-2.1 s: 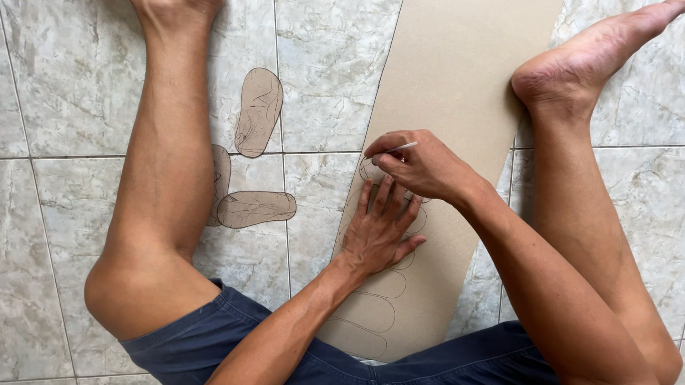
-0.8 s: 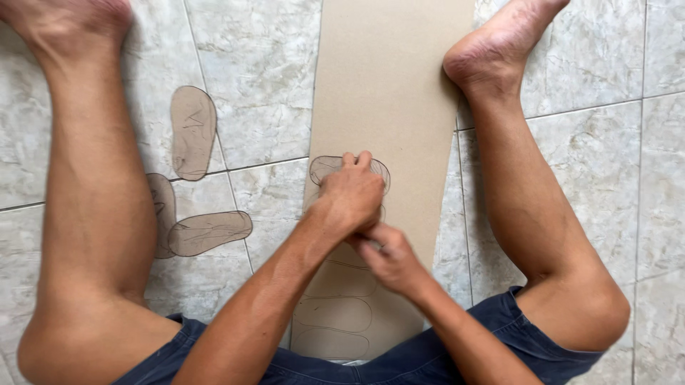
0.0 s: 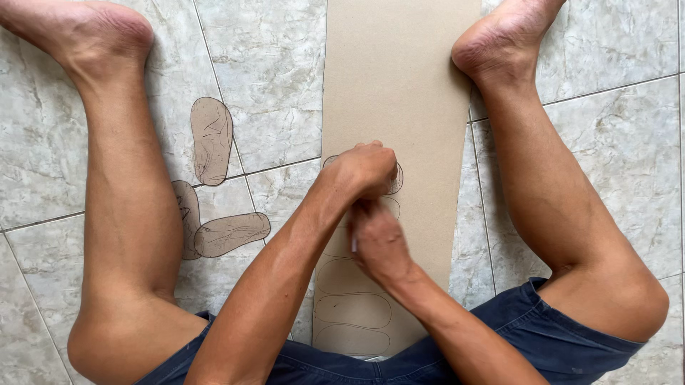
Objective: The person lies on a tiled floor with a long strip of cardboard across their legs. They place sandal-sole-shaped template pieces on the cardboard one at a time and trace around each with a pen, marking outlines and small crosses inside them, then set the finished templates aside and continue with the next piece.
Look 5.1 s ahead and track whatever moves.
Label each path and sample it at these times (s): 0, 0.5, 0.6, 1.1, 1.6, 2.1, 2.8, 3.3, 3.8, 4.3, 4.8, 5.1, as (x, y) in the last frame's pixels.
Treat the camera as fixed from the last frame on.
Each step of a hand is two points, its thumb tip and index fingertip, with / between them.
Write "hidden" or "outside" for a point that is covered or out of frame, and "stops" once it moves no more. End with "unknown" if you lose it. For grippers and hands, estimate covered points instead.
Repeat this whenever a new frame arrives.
sole-shaped cardboard template with scribbles: (364, 174) (376, 178) (363, 172) (367, 136) (366, 136) (365, 135) (367, 145) (365, 135) (368, 135) (365, 134) (339, 172) (308, 250)
thin white pen: (354, 240) (386, 192) (392, 183) (424, 135) (417, 142) (377, 130) (314, 112) (433, 169) (422, 174) (411, 180) (457, 186) (440, 232)
left hand: (375, 182)/(380, 185) (359, 168)/(368, 169) (360, 156)/(363, 160) (344, 155)/(328, 136) (342, 157)/(324, 136) (379, 172)/(379, 146) (392, 179)/(394, 152) (384, 168)/(388, 151) (392, 169)/(390, 160) (375, 147)/(393, 146) (331, 168)/(328, 157) (286, 240)/(292, 243)
right hand: (357, 220)/(355, 210) (414, 174)/(407, 162) (395, 171)/(392, 159) (400, 143)/(412, 133) (394, 155)/(406, 130) (404, 132)/(414, 127) (327, 121)/(346, 134) (413, 168)/(398, 171) (333, 188)/(329, 159) (409, 163)/(406, 150) (433, 169)/(428, 158) (419, 217)/(412, 206)

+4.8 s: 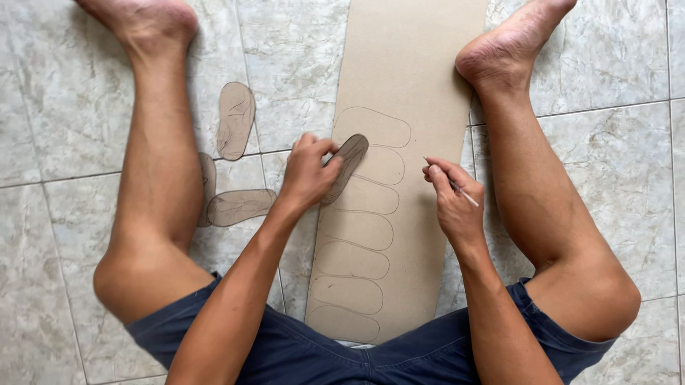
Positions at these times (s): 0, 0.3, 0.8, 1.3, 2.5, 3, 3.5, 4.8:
sole-shaped cardboard template with scribbles: (346, 166) (309, 232) (345, 233) (334, 165) (292, 183) (304, 199) (297, 197) (306, 210)
thin white pen: (454, 184) (435, 228) (477, 226) (488, 186) (362, 247) (394, 218) (370, 181) (419, 92)
left hand: (338, 161)/(337, 151) (290, 221)/(296, 224) (336, 223)/(337, 238) (329, 144)/(321, 146) (278, 185)/(285, 183) (289, 195)/(301, 190) (282, 195)/(292, 192) (288, 205)/(295, 204)
right hand: (433, 167)/(429, 158) (417, 211)/(412, 203) (466, 197)/(449, 188) (455, 146)/(439, 142) (342, 242)/(340, 238) (368, 213)/(369, 212) (346, 176)/(347, 177) (390, 86)/(391, 88)

